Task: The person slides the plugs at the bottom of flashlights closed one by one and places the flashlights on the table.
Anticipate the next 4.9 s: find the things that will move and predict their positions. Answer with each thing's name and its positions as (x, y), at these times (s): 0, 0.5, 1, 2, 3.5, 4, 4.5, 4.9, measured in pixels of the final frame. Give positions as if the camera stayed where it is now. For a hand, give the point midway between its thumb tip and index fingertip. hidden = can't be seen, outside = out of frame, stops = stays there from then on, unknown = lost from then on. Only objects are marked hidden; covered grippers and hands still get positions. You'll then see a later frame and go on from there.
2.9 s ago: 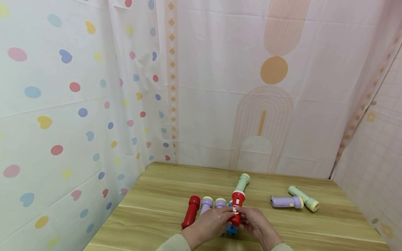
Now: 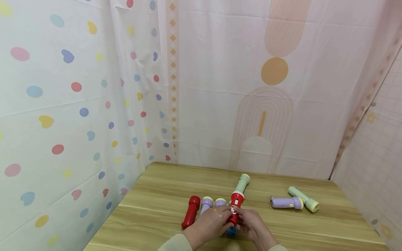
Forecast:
red flashlight with white rim and logo: (235, 208) (235, 209) (236, 210) (239, 209) (252, 209) (253, 213) (252, 217) (251, 218)
left hand: (224, 218) (224, 219) (225, 220) (220, 218) (203, 211) (201, 212) (199, 214) (198, 215)
right hand: (224, 208) (224, 209) (225, 209) (229, 208) (240, 208) (242, 212) (242, 216) (243, 217)

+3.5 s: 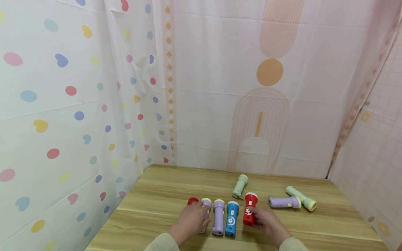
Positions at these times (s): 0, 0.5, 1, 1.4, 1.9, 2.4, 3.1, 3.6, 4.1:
red flashlight with white rim and logo: (250, 209) (251, 213) (251, 217) (249, 218) stops
left hand: (201, 213) (199, 214) (197, 216) (196, 217) (195, 219) stops
right hand: (239, 209) (241, 213) (240, 216) (241, 218) (239, 219) (239, 221) (240, 221) (245, 218) (252, 213)

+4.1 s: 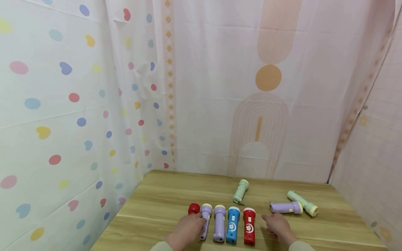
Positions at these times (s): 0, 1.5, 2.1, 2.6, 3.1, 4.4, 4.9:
right hand: (254, 218) (275, 206) (280, 207) (275, 207) stops

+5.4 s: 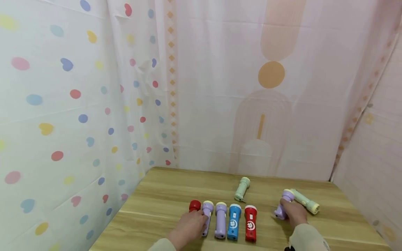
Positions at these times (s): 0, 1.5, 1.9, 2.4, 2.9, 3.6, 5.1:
purple flashlight with yellow rim: hidden (273, 210) (273, 212) (267, 213) (259, 211) (251, 214) (245, 216)
left hand: (196, 224) (201, 218) (203, 219) (211, 219) (219, 220) (226, 222) (230, 229)

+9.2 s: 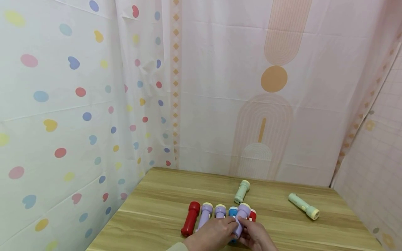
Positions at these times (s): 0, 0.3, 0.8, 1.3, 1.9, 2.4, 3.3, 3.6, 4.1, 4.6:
purple flashlight with yellow rim: (241, 220) (241, 221) (242, 222) (242, 222) (244, 221) (245, 222) (250, 221) (251, 220) (257, 220) (264, 219)
left hand: (226, 232) (226, 232) (227, 235) (228, 237) (225, 236) (219, 231) (206, 222) (205, 222) (204, 226) (203, 229)
right hand: (228, 219) (229, 219) (228, 220) (229, 221) (232, 221) (233, 221) (238, 221) (240, 220) (246, 220) (252, 219)

